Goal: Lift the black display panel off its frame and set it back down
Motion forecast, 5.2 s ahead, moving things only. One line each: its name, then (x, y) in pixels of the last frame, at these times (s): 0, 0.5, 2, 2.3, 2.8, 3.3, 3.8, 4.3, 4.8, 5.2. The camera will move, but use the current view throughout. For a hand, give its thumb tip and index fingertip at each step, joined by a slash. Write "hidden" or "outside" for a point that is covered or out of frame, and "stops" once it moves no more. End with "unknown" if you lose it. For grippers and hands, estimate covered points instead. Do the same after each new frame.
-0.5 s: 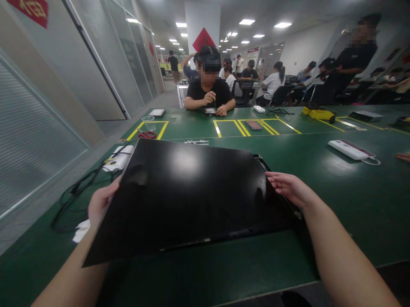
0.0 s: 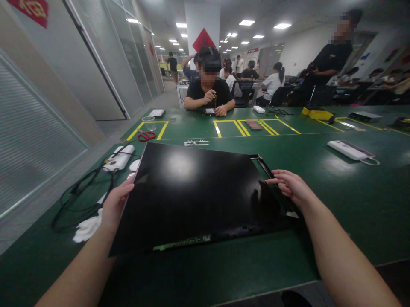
black display panel: (195, 191) (196, 189) (217, 190) (216, 189) (219, 190) (219, 189) (222, 190) (222, 191) stops
left hand: (135, 182)/(145, 172) (136, 186)/(133, 190) (166, 185)/(167, 178) (168, 186)/(167, 179) (170, 187)/(169, 180) (168, 185)/(169, 181) (171, 191)/(174, 183) (170, 191)/(174, 182) (171, 195)/(173, 189) (171, 196)/(174, 190)
right hand: (273, 176)/(273, 173) (272, 177)/(271, 174) (273, 181)/(272, 182) stops

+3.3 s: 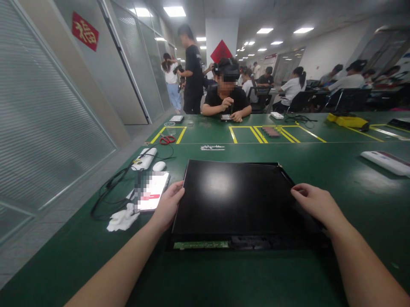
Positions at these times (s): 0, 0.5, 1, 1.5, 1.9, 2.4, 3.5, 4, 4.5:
left hand: (188, 187)/(188, 183) (191, 192)/(193, 186) (189, 193)/(193, 185) (189, 196)/(191, 191) (189, 198)/(191, 192) (188, 199)/(191, 189) unknown

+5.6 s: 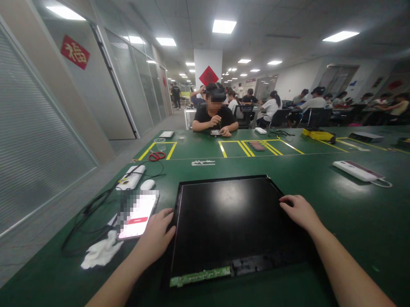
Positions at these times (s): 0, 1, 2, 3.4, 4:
black display panel: (230, 216) (229, 211) (229, 211) (229, 209) (224, 205)
left hand: (174, 224)/(180, 215) (177, 214)/(175, 202) (185, 212)/(181, 202) (184, 222)/(183, 196) (162, 216)/(165, 192)
right hand: (282, 203)/(279, 202) (283, 203)/(281, 202) (282, 203)/(280, 202) (280, 199)/(282, 193) (281, 196)/(281, 196)

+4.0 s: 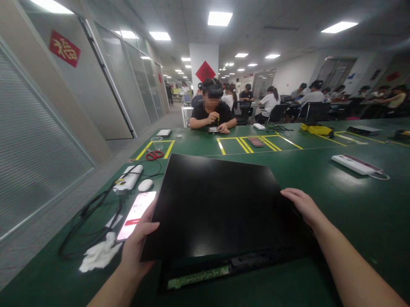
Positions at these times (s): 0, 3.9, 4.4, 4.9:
black display panel: (223, 203) (248, 196) (220, 207) (208, 209)
left hand: (159, 218)/(162, 192) (162, 204)/(164, 198) (150, 206)/(148, 193) (151, 208)/(143, 199)
right hand: (280, 192)/(281, 192) (309, 191)/(310, 188) (284, 193)/(275, 187) (286, 184)/(274, 186)

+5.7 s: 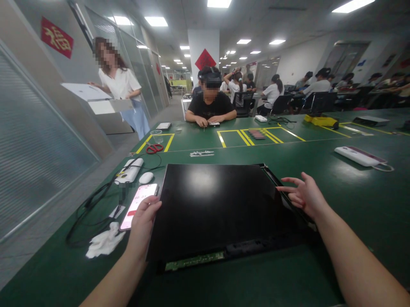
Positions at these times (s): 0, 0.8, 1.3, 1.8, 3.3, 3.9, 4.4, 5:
black display panel: (218, 201) (224, 200) (230, 198) (232, 199) (232, 201) stops
left hand: (163, 203)/(155, 198) (174, 201)/(170, 196) (181, 205)/(178, 194) (182, 205)/(178, 192) (182, 206)/(177, 193) (186, 212)/(183, 195) (184, 215)/(183, 203) (184, 216)/(183, 205)
right hand: (298, 173)/(284, 180) (300, 174)/(287, 181) (285, 179)/(278, 185) (288, 185)/(290, 185) (280, 190)/(283, 187) stops

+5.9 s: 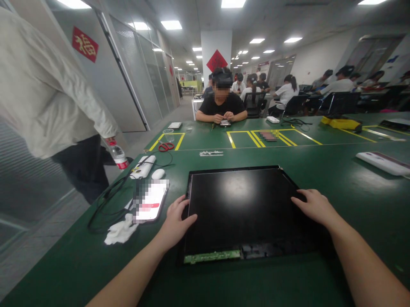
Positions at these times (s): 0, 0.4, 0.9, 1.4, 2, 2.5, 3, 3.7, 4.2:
left hand: (195, 214)/(193, 203) (192, 213)/(190, 196) (186, 211)/(186, 201) (186, 202)/(191, 190) (188, 205)/(186, 192) (189, 202)/(186, 194) (196, 203)/(190, 193) (191, 200)/(196, 189) (191, 209)/(196, 188)

